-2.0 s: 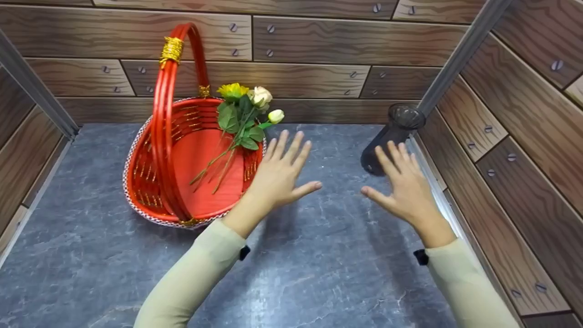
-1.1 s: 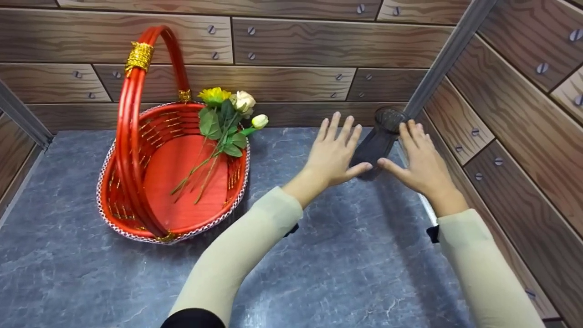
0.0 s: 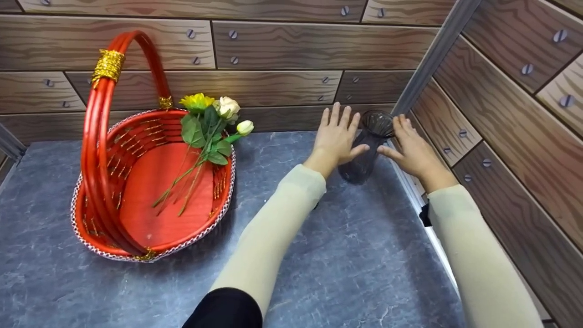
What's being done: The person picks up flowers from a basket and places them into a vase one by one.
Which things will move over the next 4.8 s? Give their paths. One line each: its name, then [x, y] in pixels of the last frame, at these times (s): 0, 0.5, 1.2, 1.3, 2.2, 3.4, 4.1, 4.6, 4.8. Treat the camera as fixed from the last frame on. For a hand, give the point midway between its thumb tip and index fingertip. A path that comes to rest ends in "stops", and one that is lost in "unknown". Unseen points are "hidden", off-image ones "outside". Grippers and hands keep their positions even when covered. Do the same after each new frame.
dark glass vase: [366, 148] [366, 148] [359, 151] [355, 152] [333, 158] [305, 161] [291, 164] [286, 163] [286, 163]
right hand: [392, 139] [392, 136] [386, 133] [382, 135] [356, 139] [328, 142] [311, 144] stops

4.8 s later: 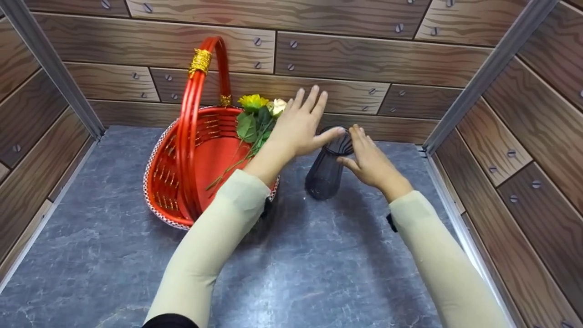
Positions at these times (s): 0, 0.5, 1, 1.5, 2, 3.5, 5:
left hand: [341, 117] [316, 78] [227, 70] [169, 99] [171, 137] [186, 174] [185, 172]
right hand: [352, 148] [351, 148] [351, 148] [351, 148] [351, 148] [350, 149] [266, 163]

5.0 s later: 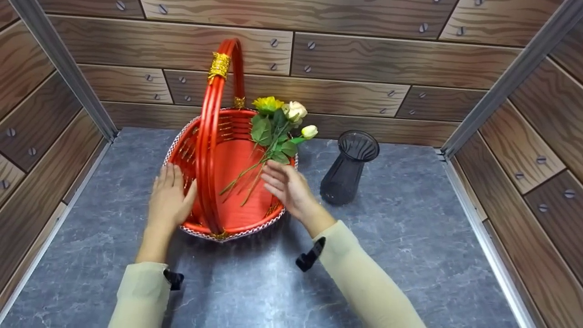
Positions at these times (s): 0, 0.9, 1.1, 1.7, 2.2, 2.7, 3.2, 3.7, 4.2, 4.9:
cream rose with stem: [275, 140] [275, 140] [275, 140] [275, 140] [275, 140] [277, 142] [278, 141] [274, 133] [284, 124] [317, 118]
right hand: [282, 168] [272, 167] [270, 167] unknown

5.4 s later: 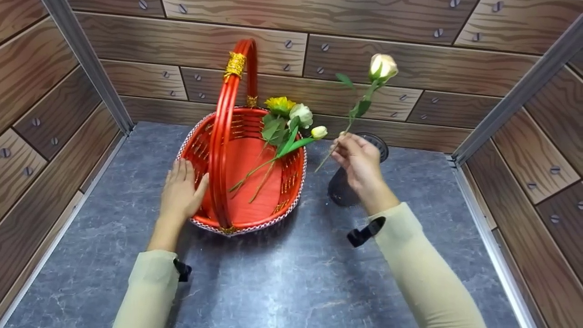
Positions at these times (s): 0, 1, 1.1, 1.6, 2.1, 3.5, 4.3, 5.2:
cream rose with stem: [359, 109] [412, 89] [407, 89] [366, 96] [348, 111] [352, 140] [345, 136] [345, 136]
right hand: [347, 143] [397, 126] [394, 128] [376, 137] [367, 142] [375, 151] [336, 151] [284, 164]

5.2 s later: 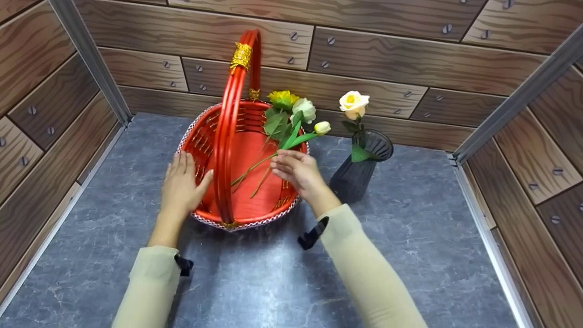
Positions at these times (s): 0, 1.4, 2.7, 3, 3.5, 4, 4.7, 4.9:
pale yellow tulip with stem: [284, 149] [284, 149] [281, 145] [281, 137] [289, 137] [293, 135] [315, 126] [325, 125]
right hand: [287, 159] [274, 165] [280, 159] [282, 152] [294, 150] [297, 155] [314, 149] [325, 147]

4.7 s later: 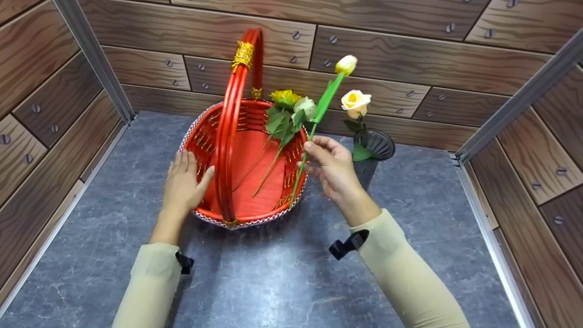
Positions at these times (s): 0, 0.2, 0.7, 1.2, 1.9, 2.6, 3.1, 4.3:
pale yellow tulip with stem: [316, 125] [327, 123] [362, 125] [395, 124] [434, 105] [437, 98] [421, 102] [382, 117]
right hand: [315, 148] [326, 146] [361, 142] [390, 142] [426, 121] [425, 119] [415, 120] [386, 135]

